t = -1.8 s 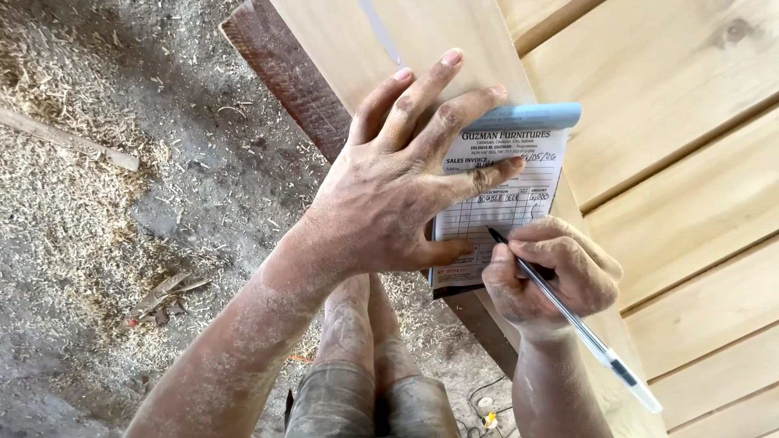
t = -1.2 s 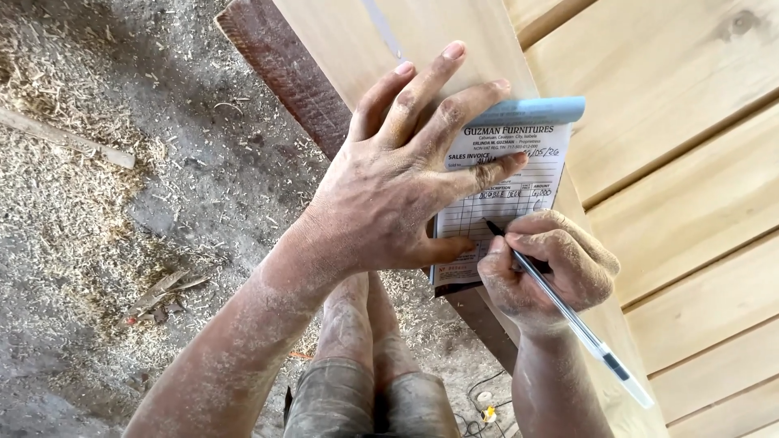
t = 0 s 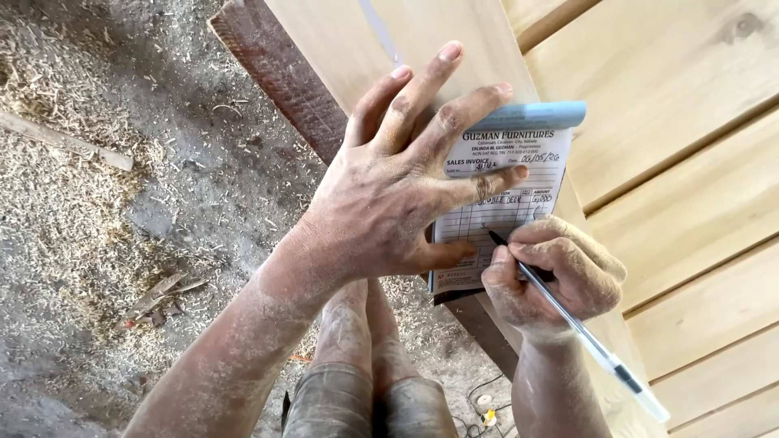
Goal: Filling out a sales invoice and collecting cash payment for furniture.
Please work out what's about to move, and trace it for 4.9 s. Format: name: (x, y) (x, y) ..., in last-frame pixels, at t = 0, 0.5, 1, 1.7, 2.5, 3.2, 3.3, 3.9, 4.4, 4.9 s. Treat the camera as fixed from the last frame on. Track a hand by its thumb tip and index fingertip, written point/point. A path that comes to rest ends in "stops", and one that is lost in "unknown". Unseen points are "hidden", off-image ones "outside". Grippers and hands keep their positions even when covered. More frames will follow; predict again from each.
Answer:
clear ballpoint pen: (577, 325) (590, 322) (595, 320) (580, 335) (564, 325) (574, 326) (575, 326) (574, 326) (575, 327) (623, 304)
right hand: (510, 235)/(527, 253) (515, 233)/(533, 252) (523, 232)/(540, 251) (504, 238)/(522, 257) (491, 236)/(511, 252) (501, 236)/(520, 257) (501, 237)/(519, 256) (500, 239)/(518, 257) (504, 246)/(523, 264) (552, 248)/(557, 244)

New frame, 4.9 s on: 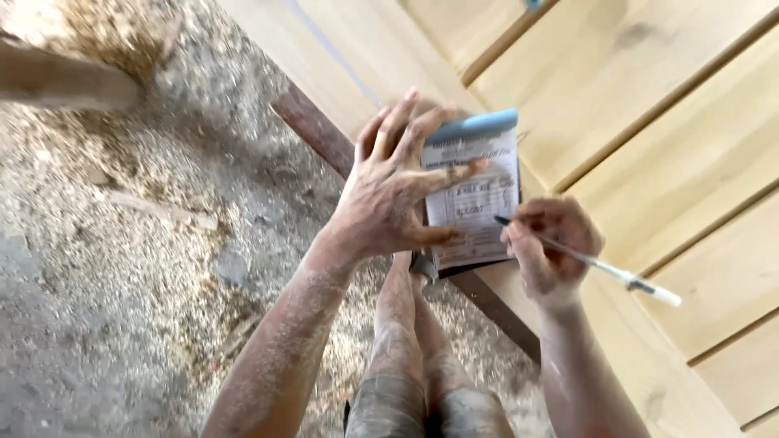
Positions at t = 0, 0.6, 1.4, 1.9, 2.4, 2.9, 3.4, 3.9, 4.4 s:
clear ballpoint pen: (588, 259) (669, 308) (593, 306) (573, 312) (580, 314) (578, 313) (566, 313) (578, 312) (590, 308)
invoice pad with blue cover: (471, 191) (510, 238) (484, 208) (464, 194) stops
white sales invoice sheet: (471, 198) (512, 248) (484, 215) (466, 201) stops
left hand: (464, 245)/(480, 174) (468, 211)/(485, 158) (481, 267)/(504, 202) (480, 269)/(507, 183) (482, 268)/(504, 177) stops
right hand: (526, 224)/(527, 219) (617, 265)/(624, 268) (530, 259)/(540, 261) (516, 256)/(530, 268) (517, 257)/(531, 265) (516, 256)/(532, 269) (505, 255)/(525, 269) (512, 254)/(530, 267) (526, 253)/(543, 265)

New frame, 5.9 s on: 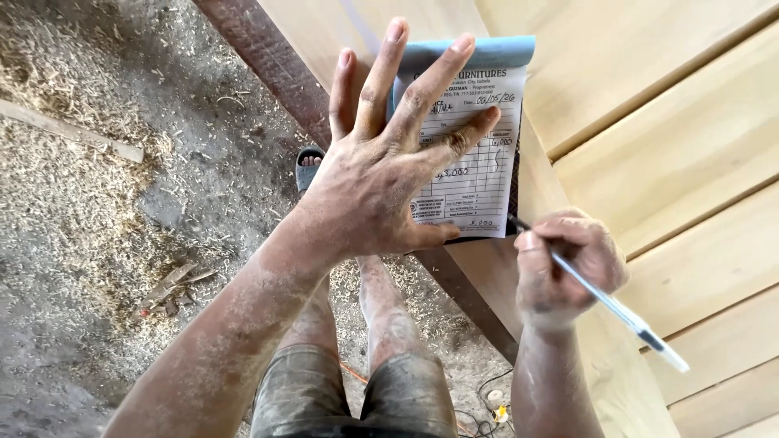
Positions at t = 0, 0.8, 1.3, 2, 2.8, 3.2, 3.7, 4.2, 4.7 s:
clear ballpoint pen: (598, 292) (580, 436) outside (676, 331) (624, 332) outside outside outside (761, 263)
invoice pad with blue cover: (460, 139) (444, 302) (444, 302) (516, 273) (486, 187) (546, 175) (554, 164) (542, 150) (546, 148)
white sales invoice sheet: (460, 151) (445, 329) (445, 329) (592, 32) (489, 190) (505, 77) (571, 179) (550, 167) (556, 166)
left hand: (452, 246)/(497, 121) (287, 298)/(270, 250) (139, 179)/(151, 167) (441, 264)/(297, 96) (436, 263)/(390, 240) (418, 208)/(389, 150) (526, 288)/(541, 242) (502, 237)/(527, 189) (504, 249)/(520, 162)
right hand: (535, 229)/(544, 230) (622, 409)/(608, 397) (596, 434)/(611, 426) (660, 263)/(658, 236) (555, 287)/(567, 281) (752, 219)/outside (771, 196)/(766, 163) (707, 179)/(716, 165) (673, 222)/(691, 222)

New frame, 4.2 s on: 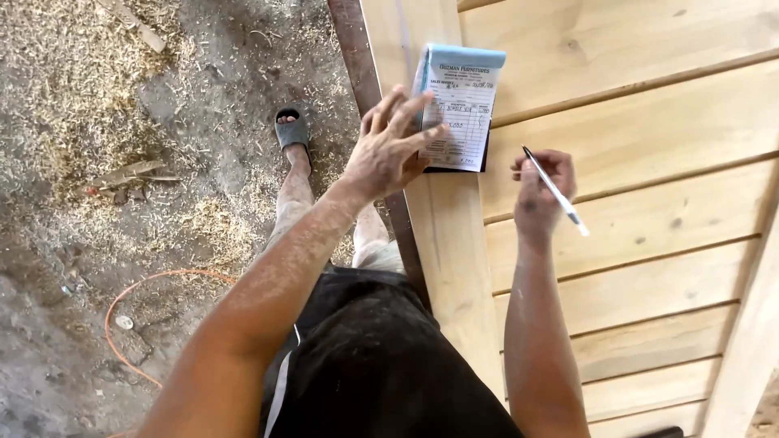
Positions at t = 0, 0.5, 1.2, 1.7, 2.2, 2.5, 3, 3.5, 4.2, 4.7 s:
clear ballpoint pen: (555, 191) (532, 198) (510, 184) (526, 191) (479, 163) (481, 163) (499, 181) (497, 175) (474, 172) (473, 173)
left hand: (426, 163)/(446, 133) (425, 173)/(446, 116) (426, 176)/(437, 106) (425, 176)/(444, 114) (424, 175)/(440, 109) stops
right hand: (528, 159)/(533, 153) (504, 169)/(510, 170) (480, 155)/(486, 155) (498, 159)/(502, 161) (459, 132)/(465, 138) (458, 133)/(463, 141) (479, 149)/(484, 147) (467, 146)/(473, 146) (449, 129)/(458, 141) (449, 131)/(458, 143)

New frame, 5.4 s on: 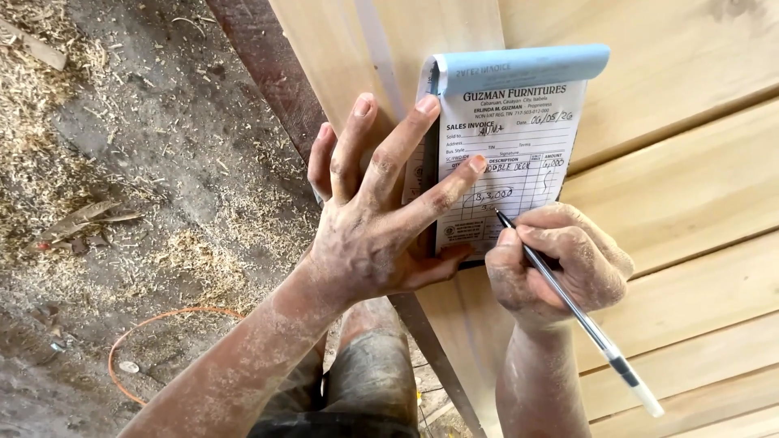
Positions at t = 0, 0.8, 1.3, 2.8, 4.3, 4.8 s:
clear ballpoint pen: (577, 311) (593, 329) (656, 334) (622, 354) (670, 371) (649, 326)
invoice pad with blue cover: (504, 155) (502, 160) (500, 163) (530, 204) (513, 203) (516, 172)
white sales invoice sheet: (504, 168) (502, 174) (499, 175) (531, 217) (515, 217) (520, 187)
left hand: (463, 254)/(478, 172) (466, 258)/(477, 173) (470, 253)/(477, 173) (478, 304)/(504, 161) (457, 306)/(477, 285) (465, 266)/(459, 252)
right hand: (514, 220)/(529, 238) (527, 231)/(546, 247) (596, 257)/(613, 250) (590, 322)/(594, 317) (658, 325)/(652, 303) (599, 270)/(611, 255)

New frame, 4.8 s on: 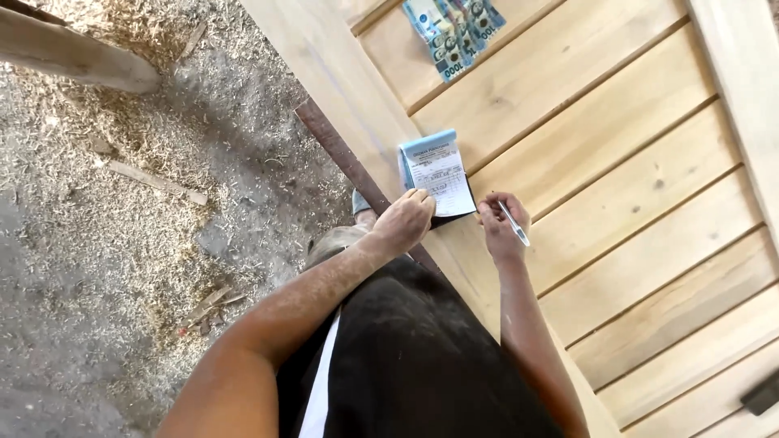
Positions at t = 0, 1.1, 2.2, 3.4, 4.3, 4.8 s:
clear ballpoint pen: (512, 223) (501, 195) (471, 160) stops
invoice pad with blue cover: (437, 176) (450, 190) (445, 181) (439, 179) stops
white sales invoice sheet: (441, 181) (450, 152) (414, 154) (416, 161) (416, 157) (397, 141)
left hand: (431, 216)/(427, 211) (447, 152)/(438, 155) (392, 141)/(389, 155) (399, 157)/(390, 168) (403, 143)/(395, 156) (377, 136)/(370, 153)
right hand: (484, 205)/(488, 199) (476, 179)/(486, 162) (447, 158)/(447, 134) (455, 150)/(454, 130) (447, 156)/(441, 138) (446, 156)/(439, 138)

